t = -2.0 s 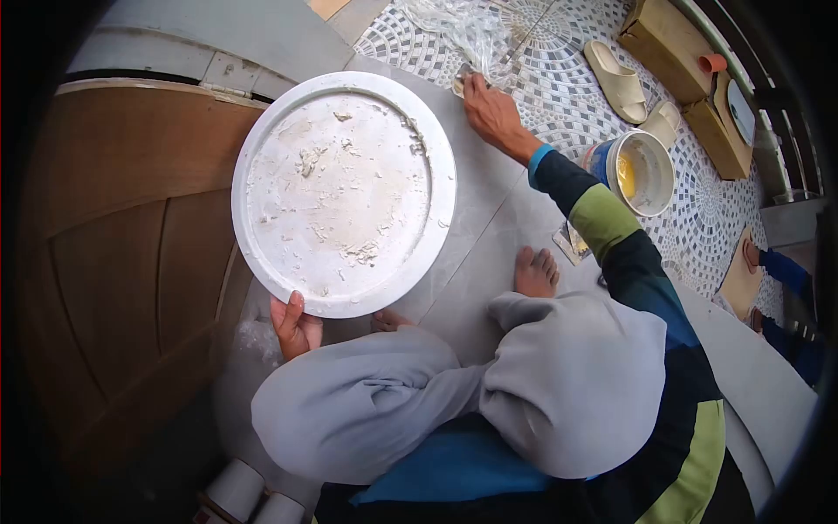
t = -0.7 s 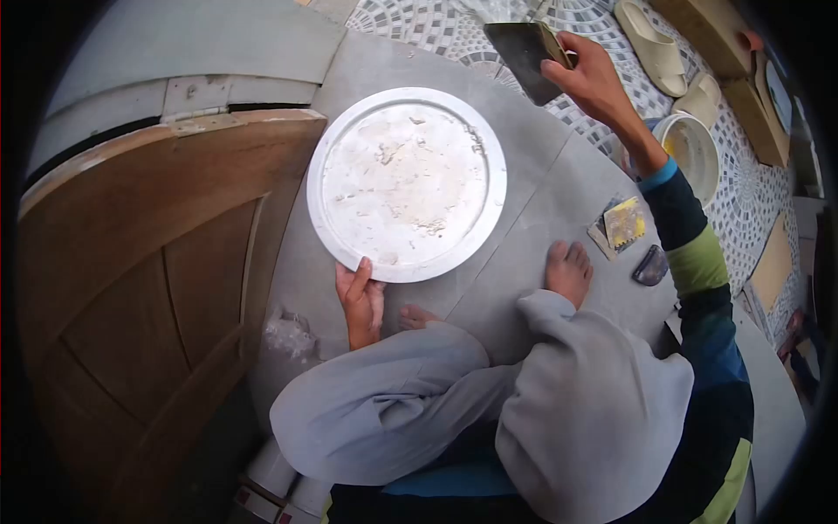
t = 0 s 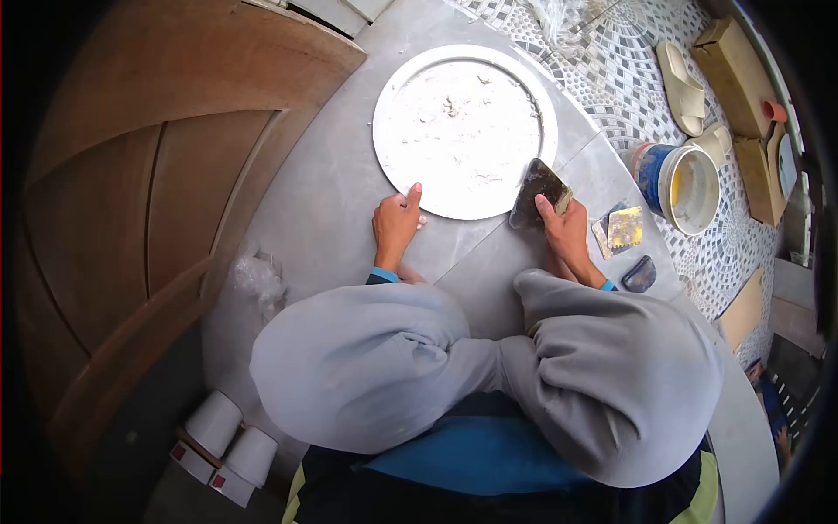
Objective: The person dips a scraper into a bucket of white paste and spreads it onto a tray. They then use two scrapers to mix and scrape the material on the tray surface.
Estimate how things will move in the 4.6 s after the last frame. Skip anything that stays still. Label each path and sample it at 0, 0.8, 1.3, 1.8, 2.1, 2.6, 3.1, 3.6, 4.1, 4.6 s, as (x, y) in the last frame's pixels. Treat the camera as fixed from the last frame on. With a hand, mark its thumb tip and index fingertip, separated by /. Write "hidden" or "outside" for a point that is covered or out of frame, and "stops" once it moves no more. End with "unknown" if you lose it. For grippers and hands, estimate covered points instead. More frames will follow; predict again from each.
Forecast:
round white tray (bucket lid): (465, 132) (466, 132) (471, 139) (471, 137) (469, 133) (482, 155) stops
wide dark scraper with wooden grip: (540, 195) (470, 186) (558, 168) (567, 191) (569, 170) (582, 180) (566, 172) (544, 182) (531, 141) (517, 130)
left hand: (419, 181)/(413, 211) (421, 181)/(418, 212) (399, 178)/(390, 188) (394, 140)/(380, 121) (397, 144)/(378, 125) (410, 152)/(389, 131) (411, 152)/(394, 129) (418, 120)/(412, 102) stops
right hand: (535, 194)/(536, 197) (474, 188)/(482, 196) (554, 169)/(559, 179) (570, 180)/(569, 186) (575, 161)/(573, 172) (585, 170)/(588, 170) (568, 163)/(570, 173) (548, 173)/(549, 187) (533, 134)/(540, 151) (515, 121)/(526, 140)

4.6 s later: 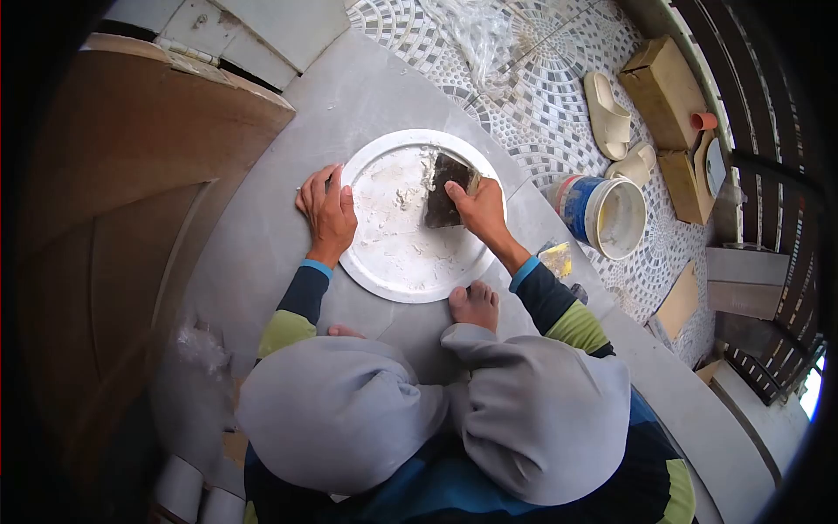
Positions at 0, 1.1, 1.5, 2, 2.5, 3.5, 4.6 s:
wide dark scraper with wooden grip: (450, 190) (466, 195) (476, 150) (460, 181) (428, 181) (487, 223) (472, 238)
right hand: (449, 182)/(459, 199) (463, 186)/(463, 188) (469, 138)/(466, 144) (458, 172)/(478, 176) (421, 167)/(443, 178) (475, 202)/(480, 219) (472, 233)/(479, 240)

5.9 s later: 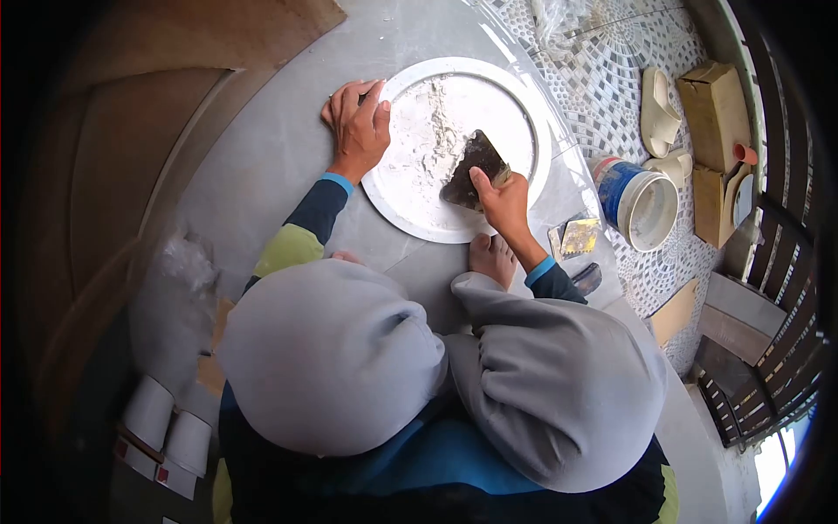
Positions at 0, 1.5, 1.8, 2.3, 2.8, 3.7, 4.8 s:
wide dark scraper with wooden grip: (474, 172) (472, 115) (417, 153) (414, 169) (410, 167) (452, 151) (451, 169)
left hand: (387, 101)/(382, 82) (399, 92)/(410, 74) (399, 89)/(411, 73) (397, 88)/(408, 72) (405, 84)/(406, 74) (358, 121)/(347, 112) (435, 171)/(432, 165)
right hand: (475, 169)/(484, 190) (487, 104)/(487, 112) (428, 134)/(434, 136) (412, 153)/(421, 148) (412, 150)/(420, 149) (462, 139)/(469, 132) (578, 246)/(601, 239)

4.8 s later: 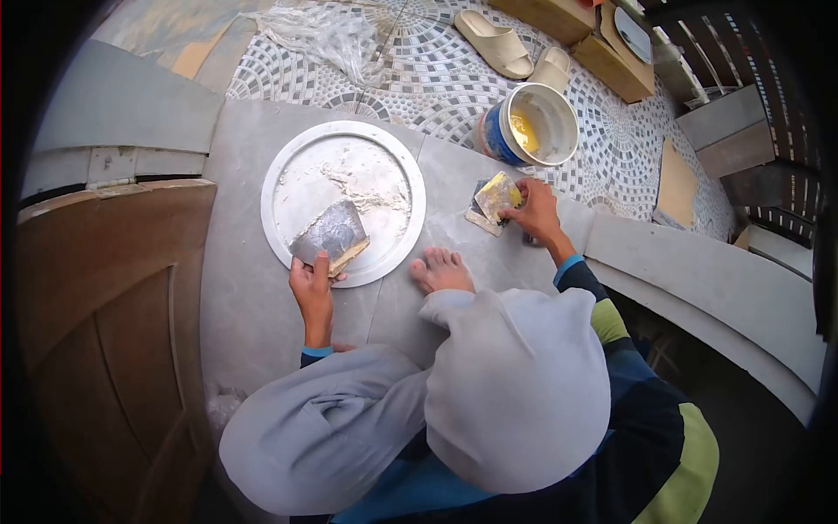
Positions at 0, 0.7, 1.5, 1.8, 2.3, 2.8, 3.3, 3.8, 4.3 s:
wide dark scraper with wooden grip: (331, 237) (319, 246) (305, 246) (295, 248) (305, 247) (335, 262) (336, 264) (312, 243) (310, 252)
small yellow-stained scraper: (498, 196) (506, 235) stops
blue-grey steel scraper with pale grip: (482, 215) (483, 213) (506, 156) (434, 186) (368, 251) (353, 206) (332, 208) (368, 233) (386, 207)
left hand: (318, 248)/(319, 244) (294, 252)/(301, 242) (287, 251)/(295, 242) (279, 253)/(287, 247) (288, 245)/(297, 249) (310, 249)/(319, 256) (299, 254)/(321, 265) (286, 247)/(297, 231) (282, 252)/(300, 257)
right hand: (505, 207)/(521, 184) (493, 218)/(500, 180) (513, 140)/(490, 108) (438, 167)/(430, 153) (391, 256)/(362, 244) (366, 225)/(349, 213) (350, 211)/(342, 202) (353, 225)/(348, 226) (393, 212)/(386, 204)

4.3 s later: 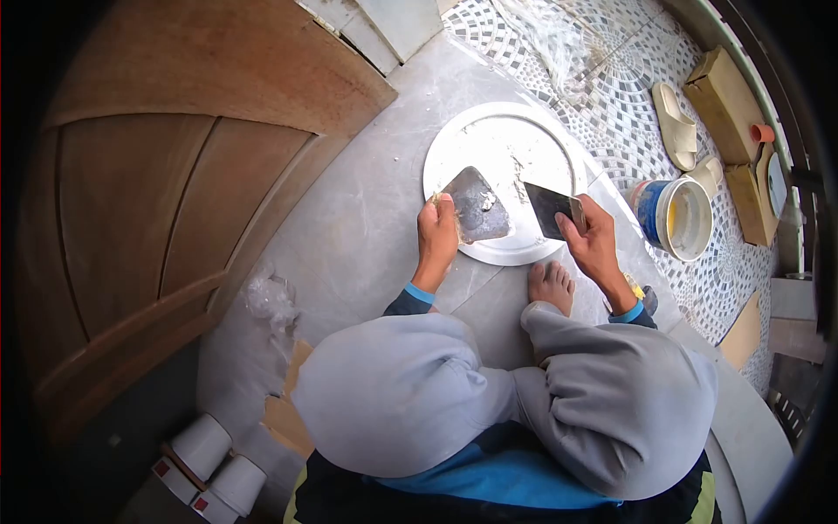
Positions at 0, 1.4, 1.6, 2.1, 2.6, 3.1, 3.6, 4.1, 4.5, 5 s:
round white tray (bucket lid): (504, 183) (503, 184) (506, 184) (534, 197) stops
wide dark scraper with wooden grip: (471, 206) (614, 226) (609, 222) (623, 188) (527, 145) (581, 236) (568, 176) (583, 236) (574, 193) (557, 182)
blue-grey steel scraper with pale grip: (554, 211) hidden hidden hidden (645, 235) stops
left hand: (446, 190)/(458, 204) (435, 138)/(424, 144) (445, 166)/(424, 162) (473, 191)/(453, 182) (472, 183)/(464, 154) (480, 168)/(477, 142) stops
right hand: (562, 219)/(560, 209) (627, 225)/(622, 216) (609, 222)/(610, 209) (628, 180)/(629, 174) (534, 138)/(541, 138) (594, 229)/(588, 235) (572, 164)/(573, 177) (598, 225)/(589, 233) (587, 181)/(585, 184) (558, 177)/(570, 196)

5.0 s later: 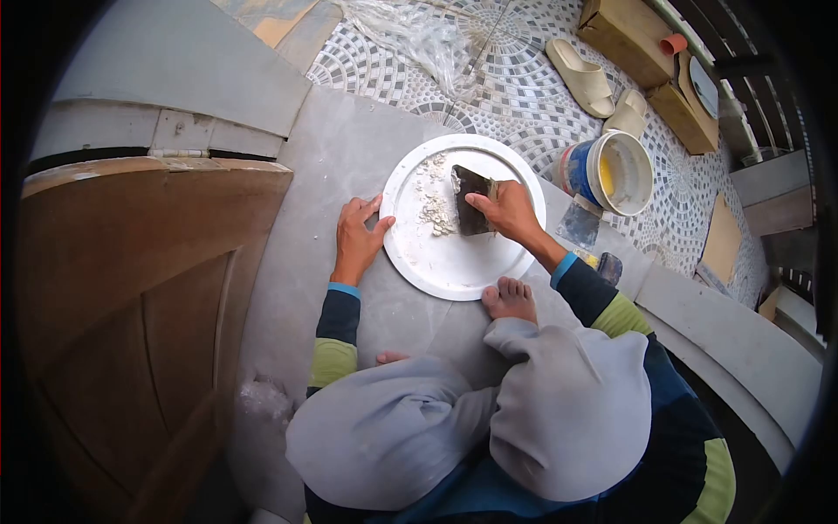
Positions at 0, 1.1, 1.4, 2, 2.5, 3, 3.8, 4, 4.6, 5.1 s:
wide dark scraper with wooden grip: (474, 200) (469, 193) (518, 202) (506, 186) (444, 192) (462, 221) (463, 149) (433, 150) (484, 180) (441, 197)
right hand: (473, 196)/(493, 208) (467, 182)/(487, 187) (518, 191)/(522, 200) (500, 171)/(501, 177) (441, 183)/(460, 180) (468, 214)/(480, 227) (457, 138)/(473, 134) (426, 143)/(444, 132) (479, 168)/(482, 166) (437, 184)/(457, 189)

